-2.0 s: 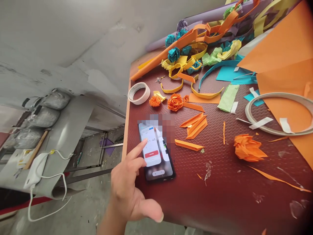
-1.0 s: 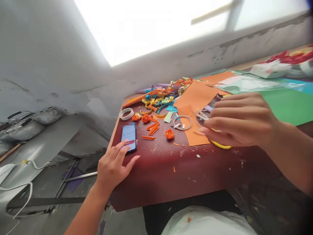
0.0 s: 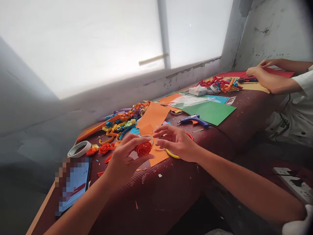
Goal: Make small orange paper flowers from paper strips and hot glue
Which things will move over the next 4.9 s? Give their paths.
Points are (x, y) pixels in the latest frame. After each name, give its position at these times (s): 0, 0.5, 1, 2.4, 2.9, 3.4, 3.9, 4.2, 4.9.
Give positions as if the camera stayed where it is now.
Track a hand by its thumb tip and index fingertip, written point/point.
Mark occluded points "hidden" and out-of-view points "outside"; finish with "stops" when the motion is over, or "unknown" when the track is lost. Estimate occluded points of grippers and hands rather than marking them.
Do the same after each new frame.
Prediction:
large orange paper flower: (144, 149) (131, 135) (129, 138) (125, 139) (123, 138) (126, 139) (132, 139) (134, 138) (130, 134)
left hand: (152, 154)/(150, 141) (137, 136)/(130, 130) (137, 139)/(135, 130) (136, 137)/(132, 131) (137, 137)/(128, 135) (135, 136)/(130, 139) (138, 138)/(135, 130) (141, 139)/(136, 127) (135, 135)/(135, 129)
right hand: (157, 145)/(155, 136) (133, 135)/(132, 133) (128, 136)/(132, 135) (130, 131)/(131, 134) (131, 134)/(133, 135) (130, 136)/(132, 137) (131, 136)/(132, 139) (134, 134)/(134, 135) (133, 133)/(134, 132)

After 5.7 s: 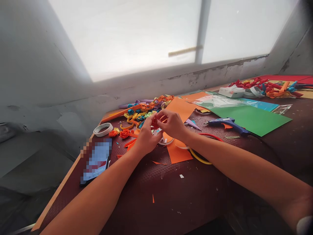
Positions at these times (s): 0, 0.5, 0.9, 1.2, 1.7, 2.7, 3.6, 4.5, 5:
large orange paper flower: (155, 122) (148, 125) (153, 129) (154, 129) (153, 128) (152, 128) (150, 127) (155, 133) (158, 134)
left hand: (162, 130)/(159, 114) (156, 125)/(154, 115) (161, 132)/(159, 117) (161, 131)/(159, 117) (159, 129)/(157, 121) (156, 130)/(155, 130) (160, 128)/(153, 127) (167, 135)/(163, 119) (165, 137)/(168, 121)
right hand: (156, 121)/(156, 121) (153, 125)/(151, 122) (154, 128)/(152, 126) (154, 128)/(153, 128) (154, 126)/(155, 125) (151, 131)/(150, 128) (160, 113)/(156, 114) unknown

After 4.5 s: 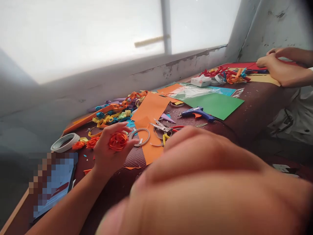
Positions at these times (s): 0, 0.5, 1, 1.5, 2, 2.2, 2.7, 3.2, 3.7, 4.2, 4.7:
large orange paper flower: (118, 142) (125, 141) (125, 139) (127, 140) (125, 143) (128, 141) (131, 142) (131, 142) (132, 142) (134, 145) (133, 147)
blue hot glue gun: (197, 112) (197, 112) (197, 112) (197, 112) (197, 112) (197, 112) (195, 109) (193, 108) (207, 103) (187, 117) (152, 142)
left hand: (134, 141)/(127, 124) (135, 141)/(134, 124) (135, 143)/(138, 132) (139, 141)/(135, 124) (138, 139)/(135, 142) (141, 138)/(138, 140) (144, 141)/(140, 141) (144, 141)/(141, 142) (144, 142)/(141, 141) (147, 145)/(141, 144) (145, 147)/(139, 147)

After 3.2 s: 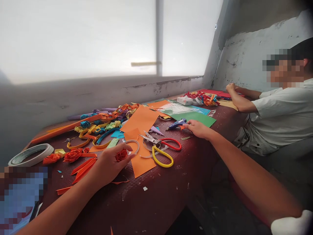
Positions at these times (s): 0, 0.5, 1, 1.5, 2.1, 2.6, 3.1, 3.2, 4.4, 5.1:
large orange paper flower: (121, 155) (122, 154) (126, 157) stops
blue hot glue gun: (179, 123) (190, 121) (175, 132) (134, 156) (130, 163) (126, 162) (127, 161) (126, 167) (127, 176) (134, 171)
left hand: (136, 153)/(131, 154) (135, 154)/(131, 154) (138, 156)/(132, 157) (137, 158)/(131, 158) (135, 160)/(134, 162) (135, 159)/(131, 161) (134, 161)/(132, 162) (132, 163)/(132, 163) (132, 163)/(130, 162) (131, 162)/(129, 163)
right hand: (183, 125)/(186, 128) (191, 119)/(194, 126) (172, 142)/(171, 141) (149, 164)/(155, 162) (146, 165)/(150, 160) (145, 164)/(158, 165) (146, 166)/(159, 166) (148, 167)/(157, 167) (156, 169)/(155, 172) (154, 167)/(164, 168)

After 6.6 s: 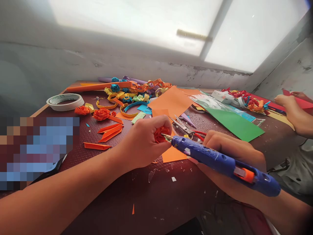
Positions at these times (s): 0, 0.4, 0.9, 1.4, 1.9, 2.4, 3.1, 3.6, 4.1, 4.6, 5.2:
large orange paper flower: (162, 134) (162, 135) (163, 137) (162, 136) (162, 135) (162, 135) (156, 129) (152, 124) (150, 117) (149, 117) (155, 125)
blue hot glue gun: (219, 163) (214, 159) (212, 159) (213, 159) (213, 160) (213, 158) (202, 152) (194, 140) (198, 118) (199, 123) (194, 126)
left hand: (167, 141)/(166, 141) (168, 140)/(167, 140) (167, 142)/(168, 142) (166, 141)/(167, 140) (165, 142)/(168, 141) (167, 141)/(167, 141) (162, 134)/(163, 133) (165, 129)/(154, 132) (166, 123)/(154, 126) (168, 123)/(156, 122) (171, 130)/(162, 127)
right hand: (195, 160)/(208, 166) (194, 158)/(206, 164) (191, 160)/(203, 164) (192, 160)/(205, 166) (192, 159)/(205, 165) (191, 158)/(206, 164) (188, 158)/(203, 158) (203, 145)/(204, 144) (188, 129)/(190, 130) (193, 134)/(192, 140) (179, 136)/(189, 145)

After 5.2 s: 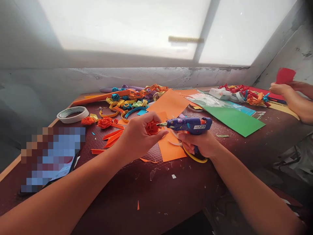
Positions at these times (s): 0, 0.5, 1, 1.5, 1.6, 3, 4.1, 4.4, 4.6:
large orange paper flower: (152, 128) (147, 121) (146, 125) hidden hidden hidden hidden hidden hidden
blue hot glue gun: (189, 126) (192, 122) (191, 116) (185, 119) (186, 119) (185, 119) (190, 116) (193, 116) (193, 115)
left hand: (167, 131)/(159, 129) (161, 125)/(153, 125) (159, 124)/(154, 128) (172, 141)/(169, 147) (172, 142)/(169, 147) (169, 140)/(170, 142) (173, 141)/(176, 144) (165, 133)/(168, 138) (168, 134)/(170, 138)
right hand: (175, 136)/(186, 143) (177, 132)/(189, 137) (182, 125)/(186, 129) (177, 129)/(184, 136) (177, 128)/(184, 135) (176, 129)/(181, 133) (181, 126)/(184, 131) (185, 123)/(185, 127) (184, 122)/(186, 129)

